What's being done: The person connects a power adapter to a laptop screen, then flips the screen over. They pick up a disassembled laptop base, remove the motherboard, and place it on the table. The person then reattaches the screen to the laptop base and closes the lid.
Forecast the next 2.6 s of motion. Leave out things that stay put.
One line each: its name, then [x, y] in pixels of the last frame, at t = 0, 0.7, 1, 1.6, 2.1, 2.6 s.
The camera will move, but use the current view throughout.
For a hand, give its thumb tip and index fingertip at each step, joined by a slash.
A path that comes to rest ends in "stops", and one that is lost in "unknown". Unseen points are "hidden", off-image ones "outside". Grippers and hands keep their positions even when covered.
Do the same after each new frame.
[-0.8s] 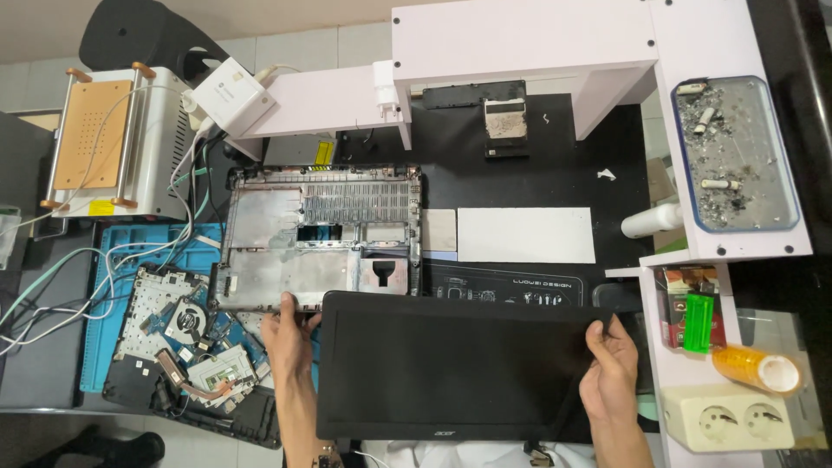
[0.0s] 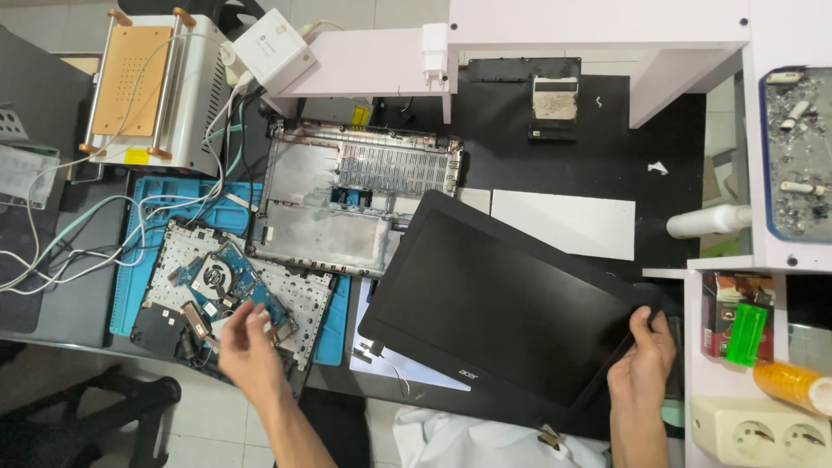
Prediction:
laptop keyboard deck with blue motherboard: [231, 308] [228, 311] [212, 315] [180, 318] [162, 319] [172, 285]
left hand: [253, 317]/[249, 305] [226, 371]/[219, 378] [193, 377]/[188, 386] [135, 380]/[127, 389] [92, 372]/[87, 370] [125, 291]/[110, 299]
right hand: [639, 307]/[639, 297] [636, 302]/[634, 293] [635, 299]/[633, 291] [632, 296]/[628, 287] stops

